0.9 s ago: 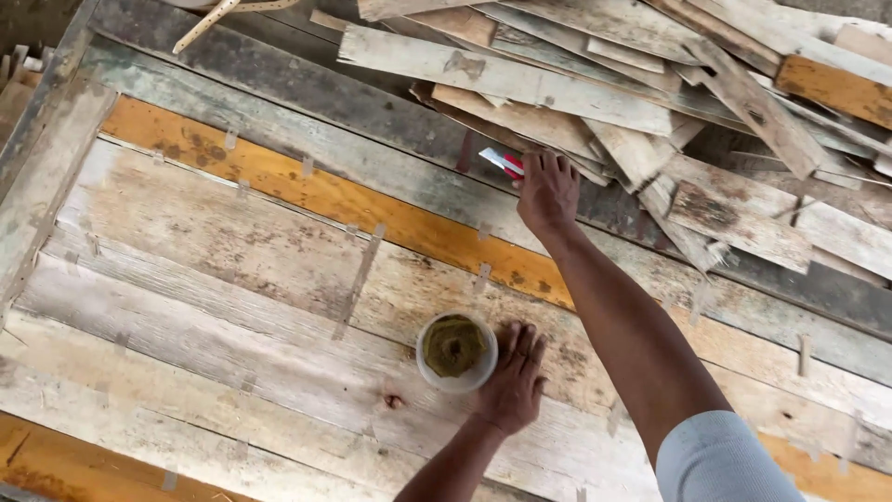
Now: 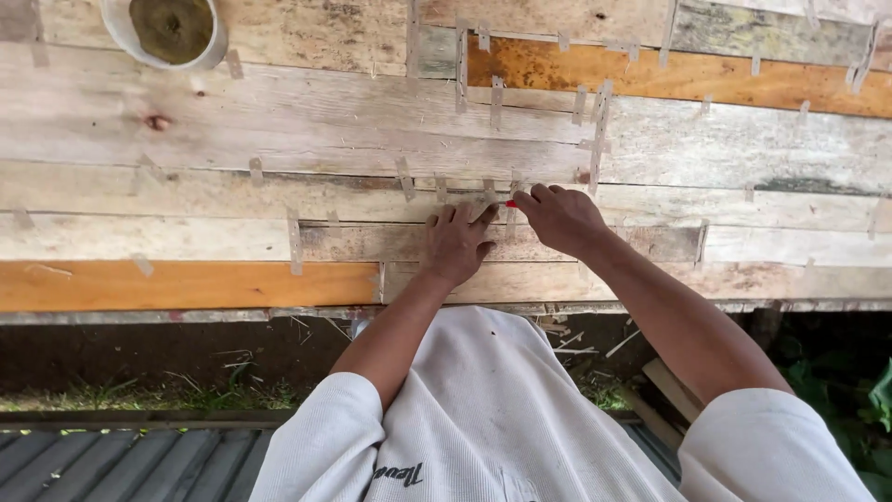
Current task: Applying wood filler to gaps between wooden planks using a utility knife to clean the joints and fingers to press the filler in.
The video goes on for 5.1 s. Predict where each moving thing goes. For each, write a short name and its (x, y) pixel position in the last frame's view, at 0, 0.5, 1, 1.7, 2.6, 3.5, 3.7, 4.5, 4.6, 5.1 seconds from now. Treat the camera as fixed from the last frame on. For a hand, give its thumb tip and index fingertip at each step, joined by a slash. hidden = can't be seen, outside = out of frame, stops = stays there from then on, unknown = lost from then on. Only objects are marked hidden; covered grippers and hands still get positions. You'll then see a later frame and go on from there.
red utility knife: (514, 204) (523, 200) (527, 203) (435, 188) outside outside outside outside outside outside
clear plastic cup of wood filler: (167, 28) (167, 28) (167, 28) (167, 28) (176, 23) outside outside outside outside outside
left hand: (492, 245)/(495, 209) (490, 238)/(490, 215) (486, 217)/(486, 217) (397, 188)/(403, 188) outside outside outside outside outside (197, 163)/(160, 103)
right hand: (531, 212)/(517, 199) (550, 211)/(534, 202) (517, 231)/(526, 206) (406, 191)/(411, 183) outside outside outside outside outside (368, 171)/(391, 117)

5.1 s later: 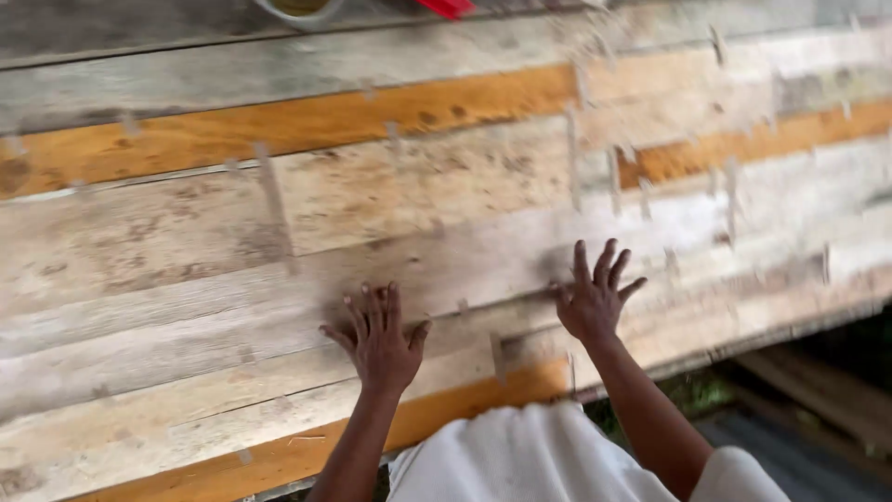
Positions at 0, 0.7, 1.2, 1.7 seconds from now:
left hand: (425, 322)/(393, 283) (470, 368)/(441, 333) (544, 354)/(504, 320) (533, 351)/(505, 319)
right hand: (557, 287)/(579, 241) (683, 299)/(715, 272) (767, 280)/(793, 254) (777, 289)/(807, 255)

